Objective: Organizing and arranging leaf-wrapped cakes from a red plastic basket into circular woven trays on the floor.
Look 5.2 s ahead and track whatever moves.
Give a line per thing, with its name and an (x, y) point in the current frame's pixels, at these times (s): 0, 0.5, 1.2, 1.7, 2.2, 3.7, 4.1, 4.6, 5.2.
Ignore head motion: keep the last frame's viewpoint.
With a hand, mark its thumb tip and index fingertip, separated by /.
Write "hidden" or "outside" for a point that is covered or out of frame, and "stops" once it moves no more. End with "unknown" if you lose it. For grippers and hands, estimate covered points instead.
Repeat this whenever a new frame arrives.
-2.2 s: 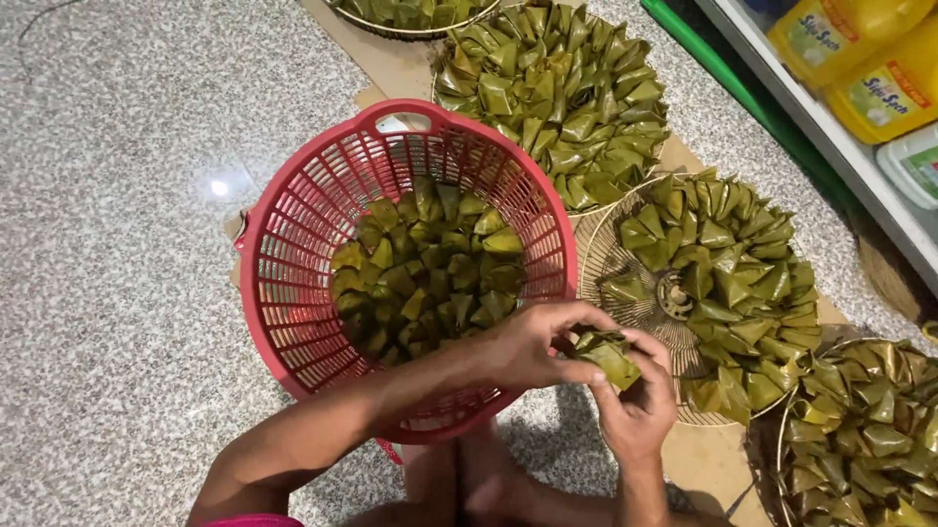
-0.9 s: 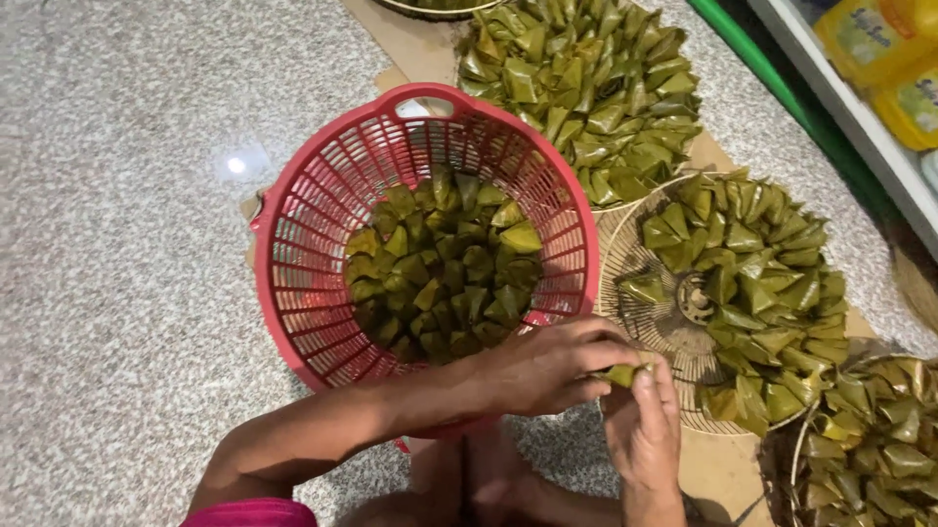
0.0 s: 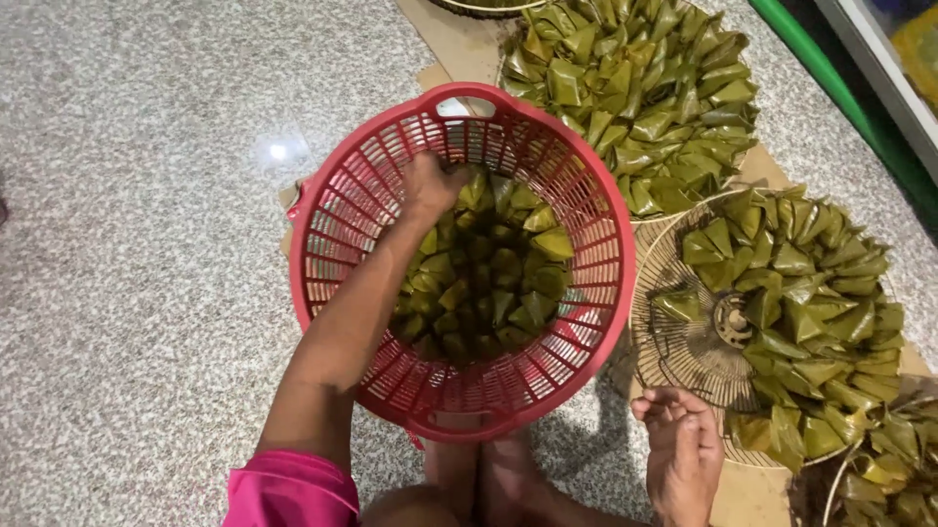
green leaf-wrapped pyramid cake: (679, 305) (664, 299) (673, 364) (626, 364) (640, 353) (435, 184) (447, 182) (438, 184) (438, 184)
green leaf-wrapped pyramid cake: (714, 275) (714, 275) (714, 275) (714, 275) (714, 275) hidden hidden (676, 337) (413, 194)
left hand: (467, 176)/(454, 180) (450, 166)/(445, 174) (646, 379)/(645, 347) (615, 375)/(625, 333) (609, 396)/(644, 358) (434, 192)/(434, 167) (450, 209)/(450, 190) (638, 386)/(650, 305) (413, 206)/(415, 188)
right hand: (690, 417)/(671, 393) (655, 315)/(676, 279) (684, 390)/(694, 347) (626, 399)/(651, 353) (645, 372)/(668, 342) (690, 259)/(687, 237) (689, 266)/(687, 248) (681, 357)/(716, 333) (664, 406)/(663, 387)

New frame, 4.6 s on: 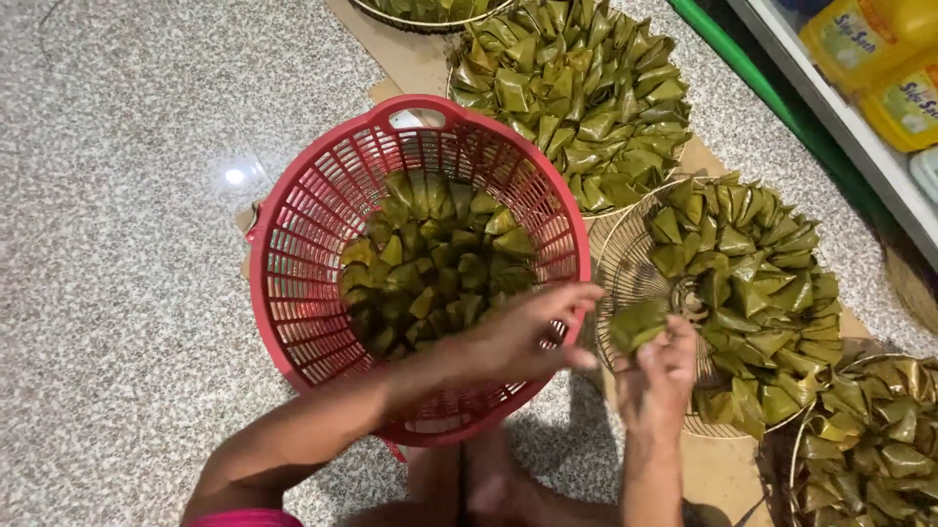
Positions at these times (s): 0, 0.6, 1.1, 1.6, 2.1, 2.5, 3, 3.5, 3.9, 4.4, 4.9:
green leaf-wrapped pyramid cake: (638, 322) (379, 204) (376, 208) (390, 201) (387, 210) stops
green leaf-wrapped pyramid cake: (670, 261) (670, 261) (670, 261) (670, 261) (673, 273) (664, 329) (559, 372) (388, 227) (376, 230) (386, 222) (379, 225)
left hand: (595, 362)/(603, 288) (380, 213)/(381, 196) (374, 207)/(365, 217) (374, 209)/(371, 210) (360, 202)/(361, 204) (556, 336)/(569, 316) (566, 387)/(561, 334) (411, 250)/(411, 224) (348, 222)/(351, 208) (373, 230)/(369, 218) (360, 238)/(363, 238)
right hand: (642, 339)/(673, 314) (629, 386)/(627, 369) (623, 397)/(619, 383) (684, 301)/(706, 288) (658, 286)/(680, 283) (691, 334)/(670, 306) (567, 364)/(588, 352) (548, 380)/(575, 346) (612, 395)/(629, 377) (710, 295)/(746, 288) (753, 307)/(774, 292)

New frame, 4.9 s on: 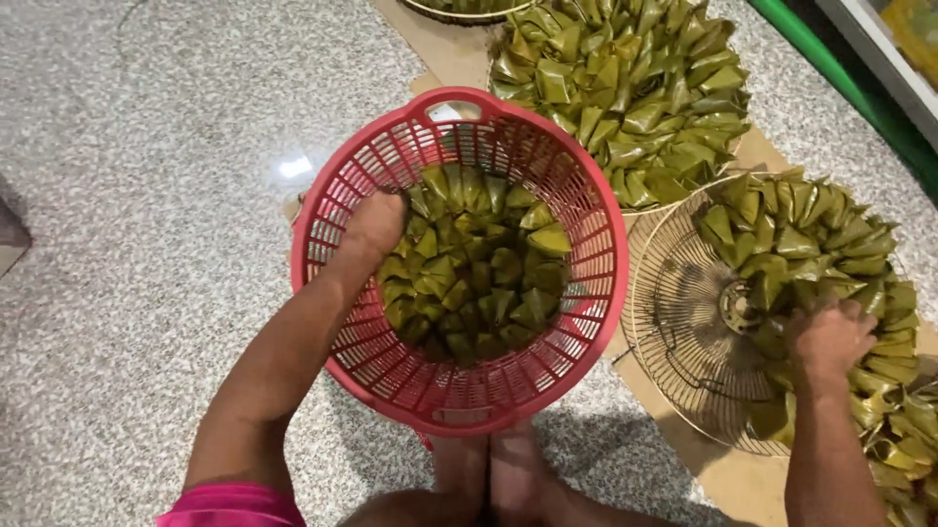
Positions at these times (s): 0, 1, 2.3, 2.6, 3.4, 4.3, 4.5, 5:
green leaf-wrapped pyramid cake: (405, 212) (386, 225) (386, 225) (386, 225) hidden hidden hidden hidden
green leaf-wrapped pyramid cake: (821, 299) (619, 357) (606, 358) (571, 345) (393, 230) (394, 221) (377, 229) (377, 229)
left hand: (386, 225)/(389, 225) (602, 373)/(617, 329) (582, 363)/(587, 350) (555, 370)/(574, 310) (374, 215)/(375, 206) (373, 220)/(371, 222) (376, 187)/(371, 178) (448, 211)/(439, 197)
right hand: (800, 311)/(825, 296) (648, 365)/(630, 345) (583, 369)/(621, 340) (556, 345)/(581, 322) (607, 371)/(635, 339) (707, 259)/(733, 244) (716, 247)/(737, 251) (703, 244)/(729, 228)

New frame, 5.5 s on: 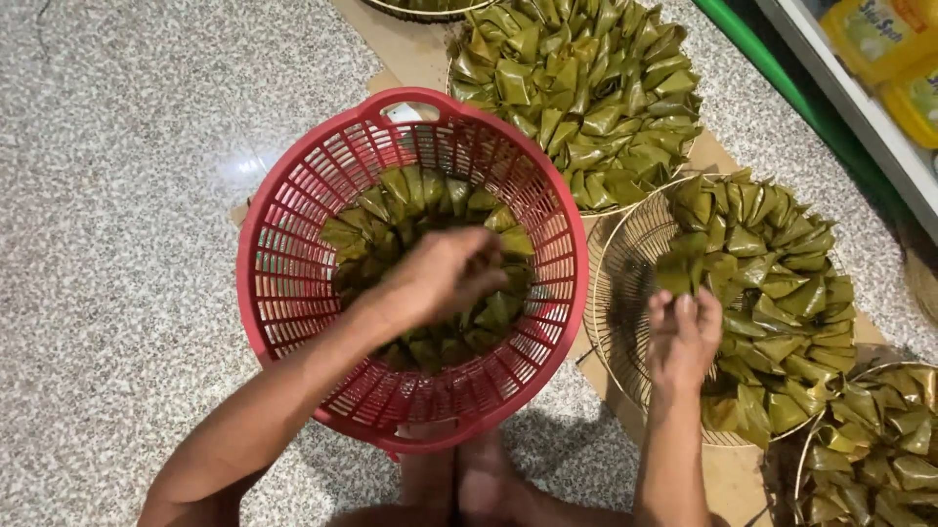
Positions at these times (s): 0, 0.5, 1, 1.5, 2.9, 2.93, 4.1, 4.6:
green leaf-wrapped pyramid cake: (679, 269) (526, 309) (374, 245) (335, 231) hidden hidden hidden hidden
green leaf-wrapped pyramid cake: hidden hidden hidden hidden (758, 323) (748, 325) (504, 306) (331, 238)
left hand: (493, 287)/(497, 262) (518, 346)/(519, 279) (354, 260)/(341, 222) (241, 200)/(232, 176) (352, 246)/(347, 215) (356, 246)/(351, 215) (468, 339)/(483, 276) (323, 244)/(314, 216)
right hand: (683, 297)/(699, 291) (542, 341)/(558, 312) (399, 229)/(386, 193) (344, 252)/(327, 238) (758, 329)/(770, 330) (744, 326)/(765, 322) (555, 296)/(506, 287) (333, 215)/(341, 183)

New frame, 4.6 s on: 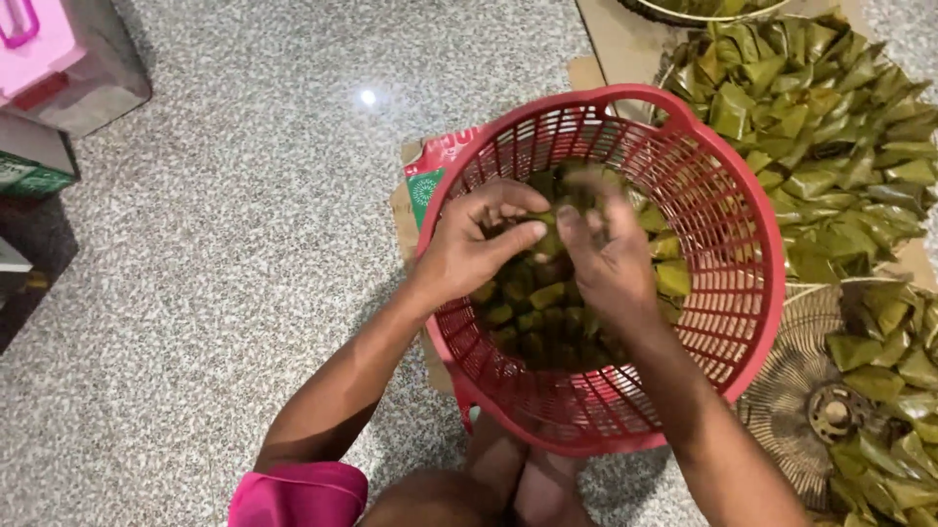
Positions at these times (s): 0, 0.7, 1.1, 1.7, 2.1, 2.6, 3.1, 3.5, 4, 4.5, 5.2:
green leaf-wrapped pyramid cake: (548, 231) (488, 239) (482, 251) hidden hidden hidden hidden hidden hidden hidden hidden
green leaf-wrapped pyramid cake: hidden hidden hidden hidden (920, 455) (864, 430) (868, 412) (714, 399) (582, 239) (518, 230) (482, 259)
left hand: (539, 235)/(542, 203) (494, 179)/(491, 160) (501, 183)/(498, 164) (536, 212)/(539, 189) (591, 240)/(598, 218) (594, 252)/(604, 233) (650, 308)/(661, 280) (722, 442)/(761, 388) (574, 243)/(558, 194) (510, 232)/(487, 236) (467, 262)/(477, 229)
right hand: (565, 211)/(576, 177) (469, 251)/(481, 235) (478, 253)/(489, 230) (916, 391)/(927, 380) (824, 464)/(890, 447) (822, 430)/(864, 439) (881, 419)/(896, 423) (751, 416)/(727, 371) (555, 281)/(614, 219) (498, 255)/(512, 217) (471, 273)/(480, 260)

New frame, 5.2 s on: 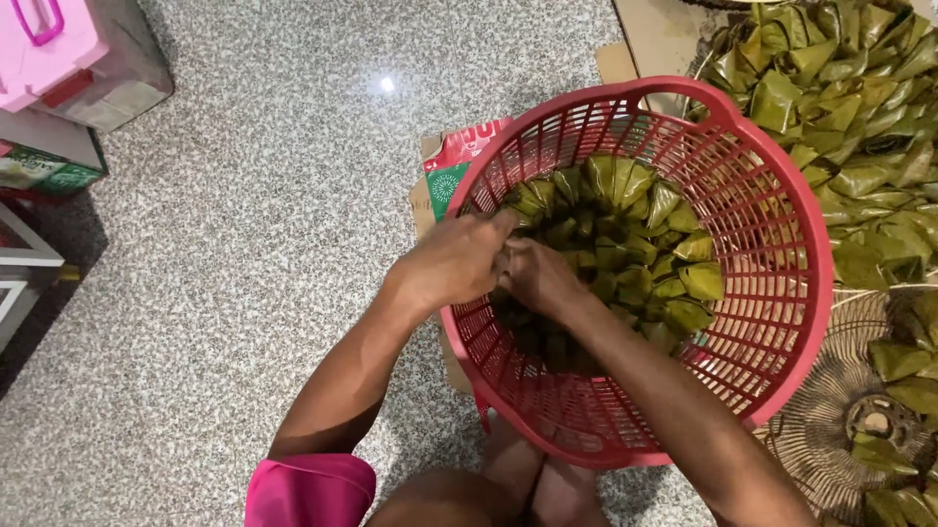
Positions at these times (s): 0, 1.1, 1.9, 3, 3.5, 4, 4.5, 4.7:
green leaf-wrapped pyramid cake: (881, 455) (881, 455) (891, 460) (496, 292) (484, 287) (484, 300) (539, 309) (539, 309)
left hand: (489, 272)/(500, 237) (520, 275)/(516, 241) (574, 305)/(586, 256) (511, 179)/(507, 149) (512, 184)/(507, 160) (512, 189)/(507, 165) (562, 214)/(561, 182) (580, 229)/(584, 194)
right hand: (491, 278)/(500, 264) (462, 287)/(465, 272) (888, 441)/(866, 442) (498, 316)/(498, 283) (485, 301)/(481, 294) (490, 311)/(490, 277) (918, 430)/outside (886, 485)/(914, 484)

